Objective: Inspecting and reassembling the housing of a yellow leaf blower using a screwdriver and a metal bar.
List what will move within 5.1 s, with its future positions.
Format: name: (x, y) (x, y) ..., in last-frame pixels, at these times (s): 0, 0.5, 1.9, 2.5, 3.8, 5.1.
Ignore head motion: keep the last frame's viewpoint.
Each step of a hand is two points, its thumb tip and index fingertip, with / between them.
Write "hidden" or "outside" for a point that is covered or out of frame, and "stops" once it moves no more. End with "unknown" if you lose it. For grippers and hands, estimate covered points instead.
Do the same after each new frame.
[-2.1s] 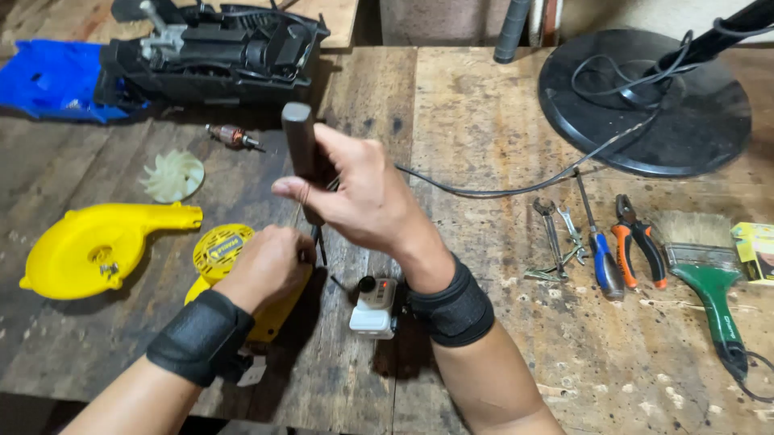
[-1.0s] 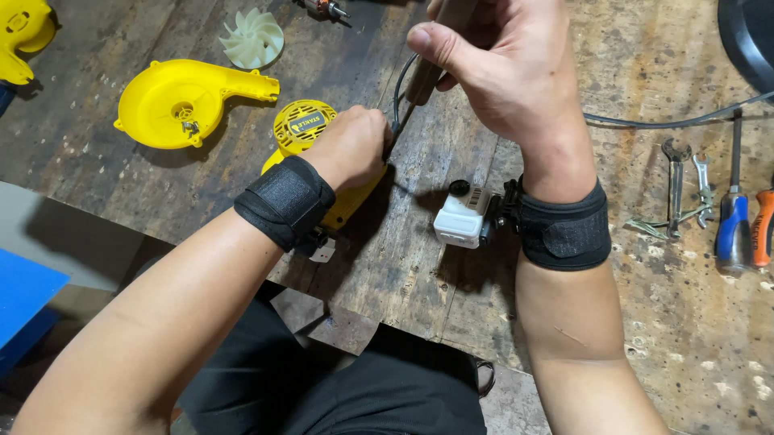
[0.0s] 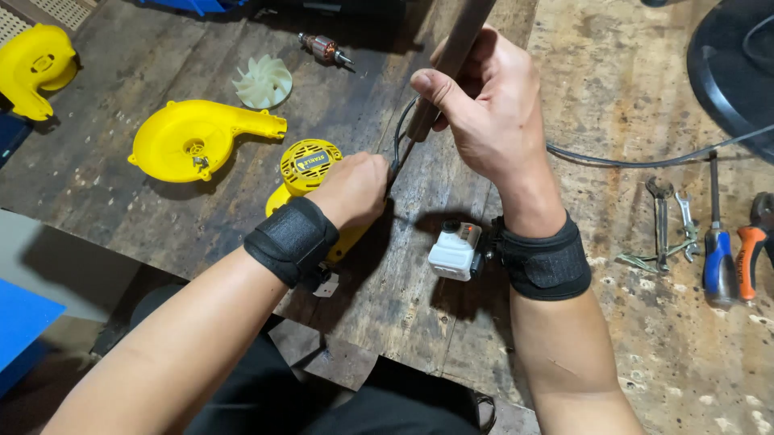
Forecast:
screwdriver with long dark bar handle: (450, 63) (446, 70) (397, 94) (410, 116) (405, 117) (409, 97)
left hand: (376, 190)/(374, 182) (372, 192)/(369, 187) (386, 190)/(386, 184) (392, 189)/(395, 182) (391, 183)/(393, 177) (393, 193)/(396, 191)
right hand: (419, 73)/(437, 75) (417, 88)/(432, 77) (381, 115)/(393, 67) (400, 116)/(415, 85) (397, 108)/(411, 85) (394, 128)/(389, 93)

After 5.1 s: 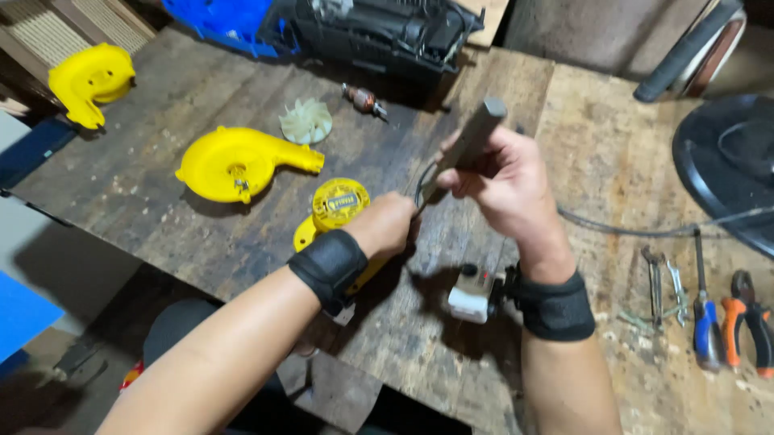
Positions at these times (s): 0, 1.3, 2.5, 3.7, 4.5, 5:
screwdriver with long dark bar handle: (460, 153) (456, 174) (423, 198) (437, 189) stops
left hand: (408, 233)/(411, 231) (389, 253)/(394, 242) (384, 258)/(385, 251) stops
right hand: (443, 176)/(444, 147) (427, 192)/(457, 192) (437, 192)/(446, 141) (442, 175)/(469, 145) (451, 172)/(477, 152) (447, 174)/(488, 146)

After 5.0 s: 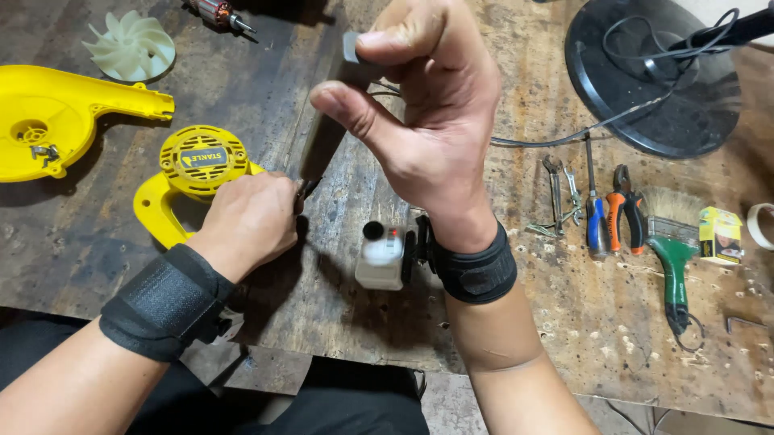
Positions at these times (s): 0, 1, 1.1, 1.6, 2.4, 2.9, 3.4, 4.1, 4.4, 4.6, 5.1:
screwdriver with long dark bar handle: (324, 127) (346, 130) (339, 128) (331, 115) (335, 134) (316, 137) (321, 124) (318, 135) (324, 132) (328, 144) (329, 146)
left hand: (284, 212)/(281, 208) (291, 212)/(291, 209) (287, 212)/(290, 207) (287, 210)/(288, 206) (287, 209)/(299, 198) (286, 214)/(294, 202) (289, 219)/(276, 213) (287, 220)/(281, 210) stops
right hand: (331, 100)/(378, 54) (371, 104)/(421, 72) (365, 91)/(426, 69) (365, 81)/(401, 44) (348, 117)/(405, 86) (336, 109)/(379, 24) (318, 111)/(337, 79) (297, 135)/(325, 110) (322, 114)/(330, 88) (307, 149)/(341, 122) (322, 137)/(353, 118)

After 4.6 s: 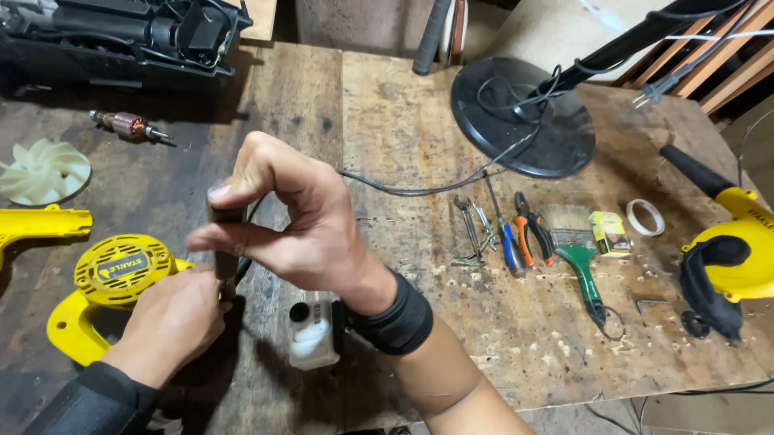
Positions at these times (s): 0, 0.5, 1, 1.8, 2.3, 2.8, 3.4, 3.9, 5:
screwdriver with long dark bar handle: (226, 242) (227, 243) (216, 251) (215, 233) (243, 220) (250, 205) (246, 210) (231, 208) (230, 220)
yellow blower motor housing with handle: (122, 297) (121, 294) (115, 295) (113, 293) (134, 283) stops
left hand: (224, 306)/(212, 299) (226, 302)/(217, 297) (222, 306)/(208, 296) (222, 300)/(210, 292) (232, 286)/(241, 277) (227, 295)/(239, 279) (224, 297)/(239, 277) (222, 294)/(237, 275) (220, 291)/(235, 275)
right hand: (208, 249)/(233, 223) (220, 236)/(244, 217) (204, 252)/(241, 223) (215, 234)/(226, 206) (265, 200)/(300, 192) (275, 187)/(300, 166) (256, 197)/(287, 163) (235, 192)/(274, 158) (251, 202)/(276, 180)

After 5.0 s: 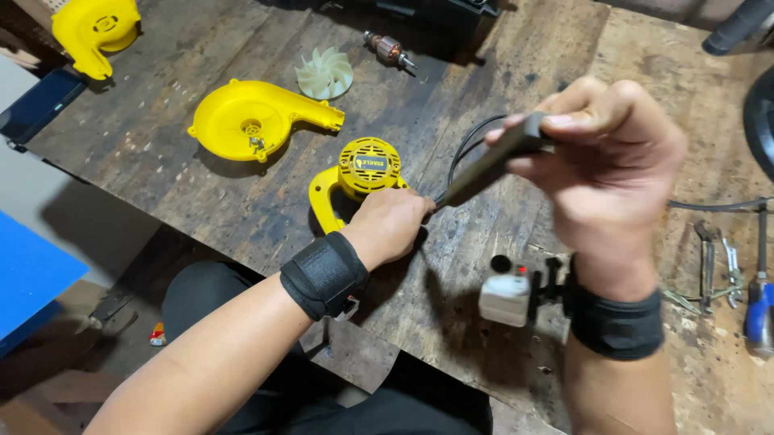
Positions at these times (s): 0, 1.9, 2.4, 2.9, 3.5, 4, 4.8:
screwdriver with long dark bar handle: (490, 164) hidden hidden (545, 171) (496, 179) (577, 153) (521, 174)
yellow blower motor housing with handle: (364, 190) (419, 193) (397, 193) (377, 202) (363, 203) (369, 196) (369, 196)
left hand: (412, 221)/(427, 212) (515, 216)/(531, 189) (475, 211)/(475, 206) (447, 225)/(445, 226) (409, 221)/(409, 220) (224, 125)/(229, 112) (244, 136)/(242, 132)

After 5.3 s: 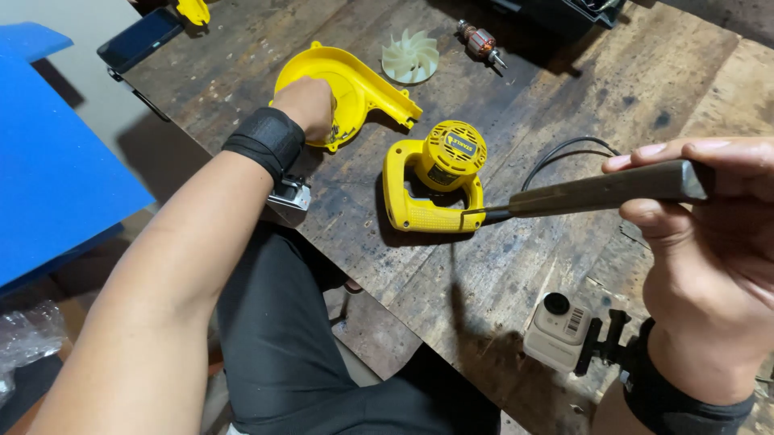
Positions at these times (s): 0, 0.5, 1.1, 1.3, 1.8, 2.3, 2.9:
screwdriver with long dark bar handle: (599, 192) (597, 191) (581, 190) (552, 193) (574, 178) (593, 172) (606, 182)
yellow blower motor housing with handle: (441, 174) (441, 174) (441, 174) (441, 174) (441, 174) (453, 193) (520, 204)
left hand: (322, 118)/(327, 110) (327, 123)/(328, 118) (333, 128)/(330, 116) (331, 131)/(329, 119) (389, 139)/(378, 131) (394, 197)/(387, 183) (431, 207)/(446, 193)
right hand: (631, 201)/(682, 182) (626, 196)/(675, 175) (621, 203)/(676, 180) (590, 190)/(661, 166) (607, 184)/(676, 164) (630, 172)/(705, 161) (626, 180)/(711, 153)

